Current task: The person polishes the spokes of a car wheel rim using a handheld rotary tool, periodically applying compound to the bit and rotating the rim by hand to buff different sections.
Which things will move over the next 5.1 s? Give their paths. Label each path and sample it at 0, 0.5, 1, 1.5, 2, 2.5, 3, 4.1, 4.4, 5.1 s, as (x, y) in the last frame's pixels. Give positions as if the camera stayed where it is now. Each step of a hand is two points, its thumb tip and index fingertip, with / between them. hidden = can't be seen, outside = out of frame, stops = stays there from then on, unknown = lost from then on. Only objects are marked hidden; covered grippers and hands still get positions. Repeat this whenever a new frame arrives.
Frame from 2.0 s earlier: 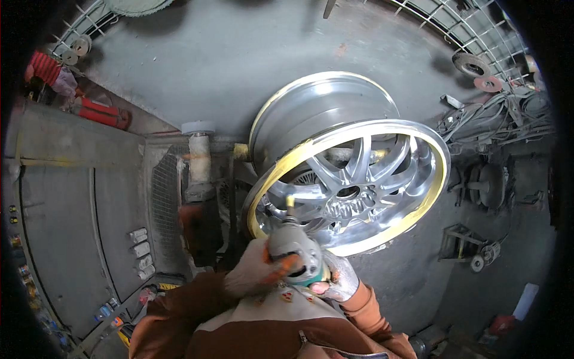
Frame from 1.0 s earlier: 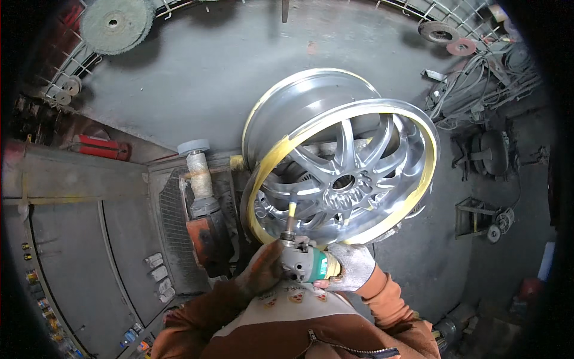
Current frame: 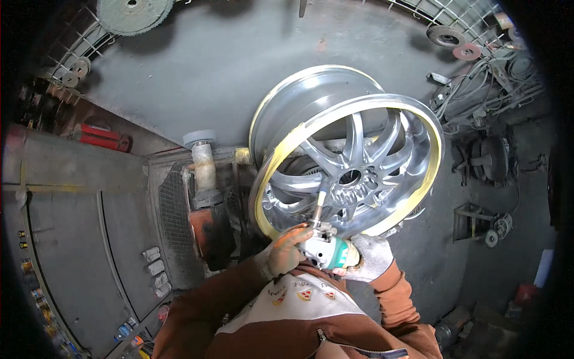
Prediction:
green and gray handheld rotary grinder: (326, 250) (327, 247) (310, 253) (312, 242) (325, 233) (301, 230) (296, 224) (297, 223) (295, 227) (307, 235)
left hand: (304, 236)/(319, 230) (307, 234)/(320, 228) (287, 235)/(307, 233) (296, 236)/(305, 232) (317, 229)/(319, 223) (295, 228)/(299, 224) (290, 222)/(291, 215) (286, 223)/(288, 216) (284, 226)/(287, 217) (293, 232)/(299, 226)
right hand: (331, 275)/(345, 244) (336, 274)/(351, 245) (319, 278)/(330, 247) (323, 275)/(330, 245) (341, 267)/(333, 245) (320, 262)/(312, 243) (316, 254)/(306, 237) (316, 249)/(305, 225) (316, 256)/(307, 231) (324, 264)/(314, 243)

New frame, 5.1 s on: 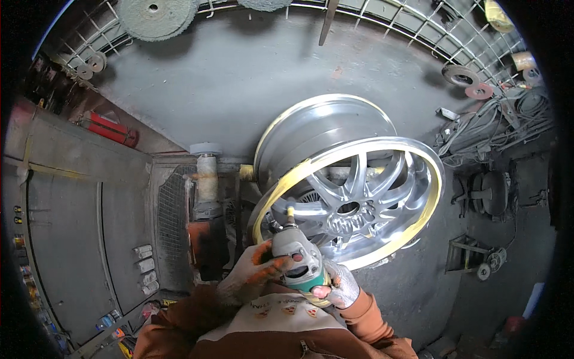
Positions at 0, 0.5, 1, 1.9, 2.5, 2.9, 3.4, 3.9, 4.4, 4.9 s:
green and gray handheld rotary grinder: (299, 259) (322, 258) (323, 265) (290, 270) (341, 291) (369, 289) (400, 292) (389, 286) (402, 297) (394, 286)
left hand: (285, 256)/(292, 250) (313, 255)/(317, 245) (316, 262)/(319, 250) (281, 270)/(287, 258) (258, 225)/(241, 207) (272, 204)/(270, 187) (346, 159)/(343, 113) (264, 196)/(259, 187) (339, 154)/(334, 132) (214, 162)/(225, 158)
right hand: (312, 289)/(305, 267) (330, 289)/(326, 274) (330, 295)/(329, 274) (301, 300)/(307, 272) (327, 326)/(330, 284) (355, 328)/(355, 282) (384, 273)/(405, 265) (379, 261)/(384, 270) (387, 300)/(402, 279) (371, 314)/(383, 277)

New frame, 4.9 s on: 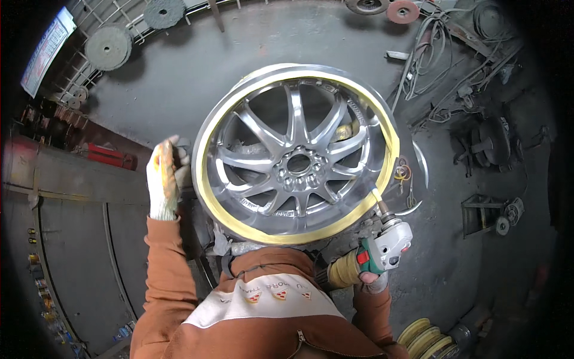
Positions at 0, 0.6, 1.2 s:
green and gray handheld rotary grinder: (382, 247) (258, 279) (205, 257)
left hand: (167, 142)/(180, 141) (199, 241)/(176, 226) (185, 239)/(196, 225)
right hand: (359, 281)/(369, 239) (253, 311)/(245, 268) (204, 279)/(206, 258)

